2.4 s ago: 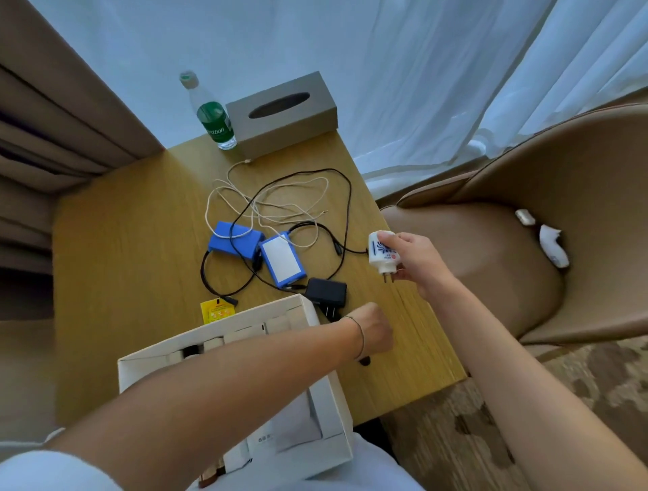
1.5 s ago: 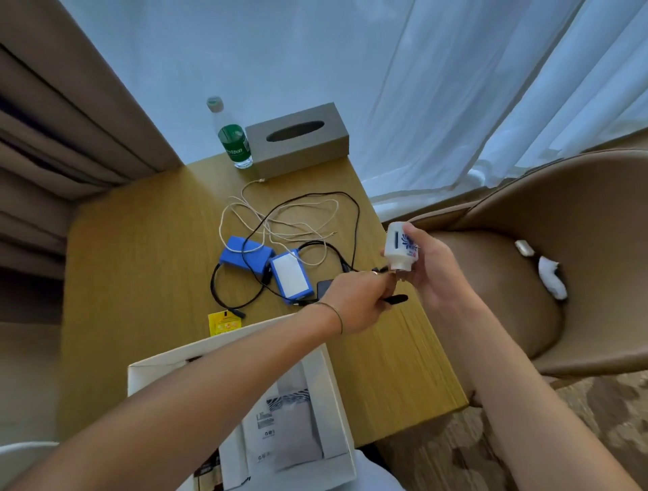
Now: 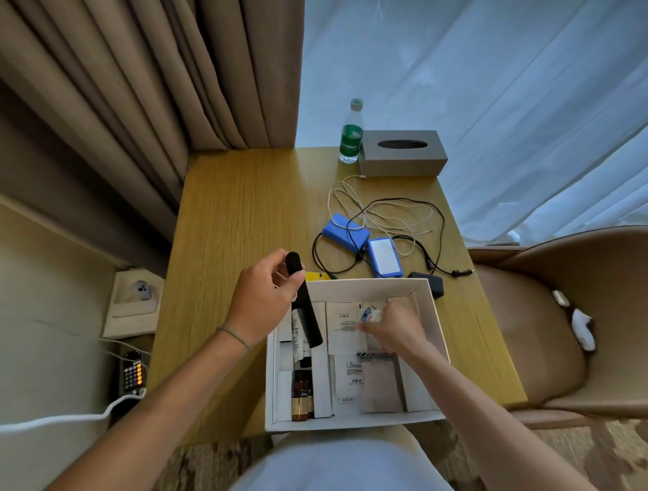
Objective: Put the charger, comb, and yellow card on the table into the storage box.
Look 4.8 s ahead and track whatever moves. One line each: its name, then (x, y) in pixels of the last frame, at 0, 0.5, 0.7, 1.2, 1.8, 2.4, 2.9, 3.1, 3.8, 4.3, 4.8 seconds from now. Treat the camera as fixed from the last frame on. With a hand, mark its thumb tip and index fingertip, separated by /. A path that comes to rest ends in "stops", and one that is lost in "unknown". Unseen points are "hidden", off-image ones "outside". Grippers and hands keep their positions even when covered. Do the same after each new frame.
black comb: (304, 301) (315, 328) (315, 338) (322, 347) (320, 353) stops
yellow card: (317, 276) (317, 276) (317, 276) (317, 276) (317, 276) (317, 276) (322, 284) (321, 283) (337, 233) (370, 261) (349, 317)
black power adapter with cord: (428, 284) (428, 284) (428, 284) (428, 284) (428, 284) (428, 284) (428, 284) (428, 284) (420, 278) (422, 268) (433, 255)
left hand: (302, 272)/(301, 274) (310, 298)/(316, 297) (316, 300)/(313, 298) (274, 295)/(281, 294) (296, 267)/(304, 267) (310, 266)/(316, 264) (330, 285)/(308, 265) (330, 282)/(311, 268) (321, 226)/(325, 223) (340, 272)/(354, 256) (333, 331)/(334, 304)
right hand: (356, 325)/(371, 321) (341, 314)/(352, 336) (313, 344)/(320, 359) (318, 345)/(328, 363) (326, 309)/(336, 324) (366, 241)/(364, 250) (377, 239)/(375, 247) (392, 239)/(388, 247) (421, 286)/(413, 265) (408, 277)/(414, 272) (412, 248)/(417, 246)

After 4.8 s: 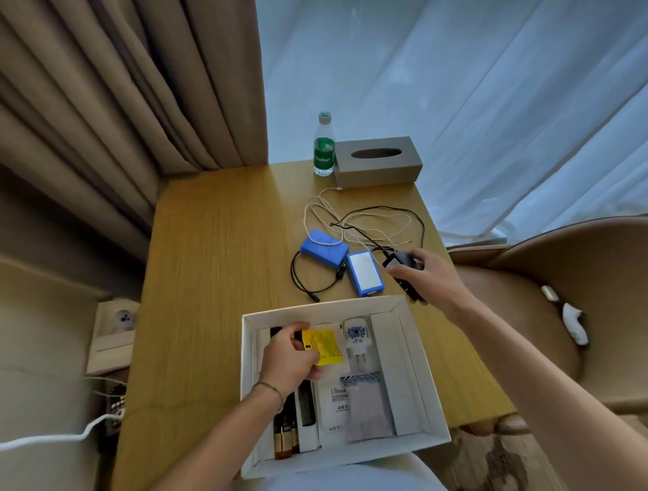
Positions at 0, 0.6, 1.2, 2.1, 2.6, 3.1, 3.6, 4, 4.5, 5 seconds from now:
black power adapter with cord: (406, 273) (365, 304) (285, 345) (271, 261) (280, 288) (286, 296) (295, 324) (294, 317) (290, 328) (268, 269)
left hand: (312, 358)/(312, 328) (315, 324)/(321, 324) (298, 262)/(305, 291) (270, 240)/(259, 212) (280, 260)/(273, 237) (277, 267)/(281, 242) (298, 318)/(302, 304) (293, 303)/(289, 317) (294, 314)/(289, 319) (255, 262)/(255, 265)
right hand: (385, 266)/(392, 262) (347, 303)/(355, 279) (325, 248)/(313, 221) (274, 312)/(276, 329) (298, 286)/(303, 298) (295, 291)/(291, 298) (300, 311)/(308, 317) (302, 288)/(317, 292) (302, 260)/(306, 275) (290, 302)/(291, 322)

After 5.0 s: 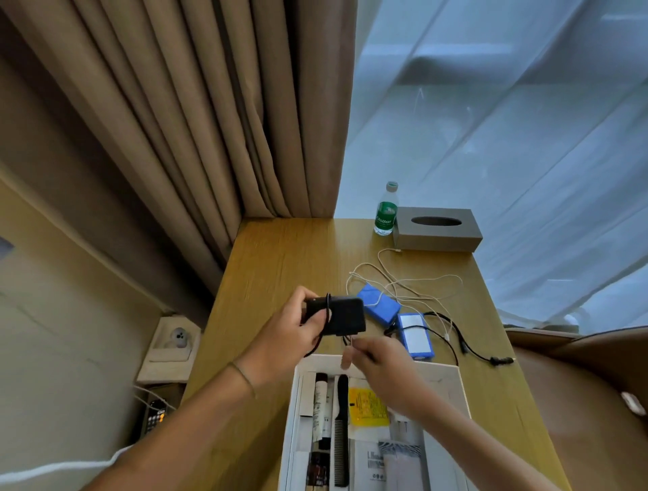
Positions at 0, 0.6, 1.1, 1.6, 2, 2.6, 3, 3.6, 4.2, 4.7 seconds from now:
black power adapter with cord: (337, 316) (366, 357) (332, 309) (337, 284) (347, 348) (335, 348) (353, 376) (381, 384) (378, 461) (365, 466)
left hand: (326, 308)/(325, 311) (354, 347)/(364, 335) (328, 311)/(326, 296) (320, 284)/(323, 269) (334, 341)/(344, 324) (333, 337)/(335, 327) (340, 364)/(349, 351) (336, 350)/(348, 349) (293, 373)/(315, 354) (290, 376)/(313, 362)
right hand: (347, 351)/(345, 370) (362, 304)/(372, 327) (342, 329)/(348, 345) (337, 330)/(334, 348) (361, 293)/(367, 307) (342, 343)/(350, 350) (357, 347)/(356, 349) (380, 402)/(374, 365) (385, 471)/(367, 436) (368, 466)/(352, 438)

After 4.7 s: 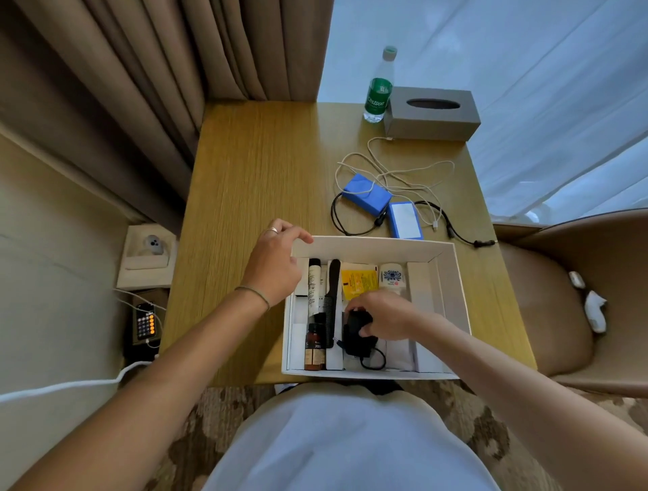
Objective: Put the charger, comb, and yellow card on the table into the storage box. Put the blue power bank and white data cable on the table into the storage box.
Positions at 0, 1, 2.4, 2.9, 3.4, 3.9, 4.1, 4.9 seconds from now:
blue power bank with black lead: (404, 221) (404, 221) (407, 200) (403, 164) (383, 188) (371, 219) (355, 248) (360, 277)
left hand: (285, 258)/(309, 243) (374, 229)/(392, 218) (411, 222)/(392, 197) (430, 187)/(401, 159) (380, 184)/(387, 175) (327, 209)/(359, 247) (356, 233)/(366, 251) (347, 273)/(343, 276)
right hand: (362, 332)/(347, 312) (427, 213)/(420, 208) (460, 216)/(454, 206) (443, 156)/(431, 163) (446, 134)/(420, 169) (380, 231)/(366, 204) (360, 271)/(342, 238) (395, 306)/(390, 314)

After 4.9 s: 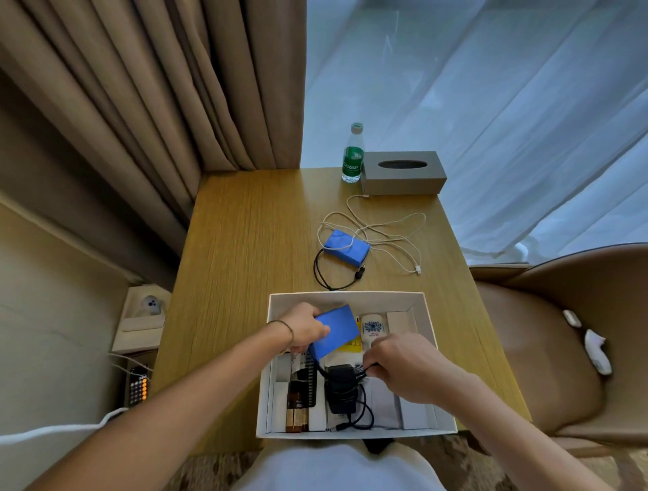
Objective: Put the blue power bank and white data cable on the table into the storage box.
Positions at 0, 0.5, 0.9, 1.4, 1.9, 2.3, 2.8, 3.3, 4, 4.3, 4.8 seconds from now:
blue power bank with black lead: (346, 247) (346, 247) (346, 247) (346, 247) (346, 247) (346, 247) (346, 247) (346, 247) (343, 239) (337, 241) (355, 230)
left hand: (325, 327)/(323, 330) (335, 317)/(326, 310) (319, 334)/(315, 308) (329, 352)/(344, 349) (324, 361)/(340, 354) (323, 359)/(333, 361) (339, 343)/(349, 338) (347, 270)/(358, 265) (350, 254)/(366, 240) (351, 256)/(364, 241) (359, 243)/(362, 217)
right hand: (367, 359)/(365, 368) (379, 347)/(349, 339) (370, 346)/(363, 351) (373, 346)/(370, 346) (369, 360)/(372, 349) (375, 361)/(377, 358) (370, 339)/(365, 346) (390, 261)/(376, 258) (396, 254)/(385, 252) (401, 257)/(390, 256) (400, 255)/(392, 253)

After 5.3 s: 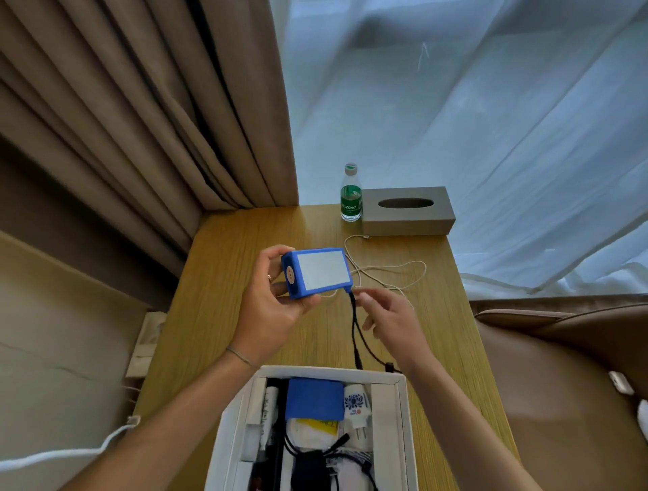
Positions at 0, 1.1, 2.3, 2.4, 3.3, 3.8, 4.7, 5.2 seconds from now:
blue power bank with black lead: (317, 271) (267, 438) outside outside outside outside outside hidden
left hand: (319, 298)/(295, 254) (256, 442)/(265, 401) (307, 399)/(322, 412) (312, 401)/(331, 413) (308, 413)/(322, 418) (310, 423)/(311, 417) (360, 341)/(370, 338) (371, 313)/(383, 307)
right hand: (362, 293)/(352, 289) (310, 383)/(298, 394) outside/(343, 485) outside/(344, 487) (334, 444)/(332, 433) (328, 435)/(331, 408) (416, 333)/(405, 325) (418, 325)/(411, 320)

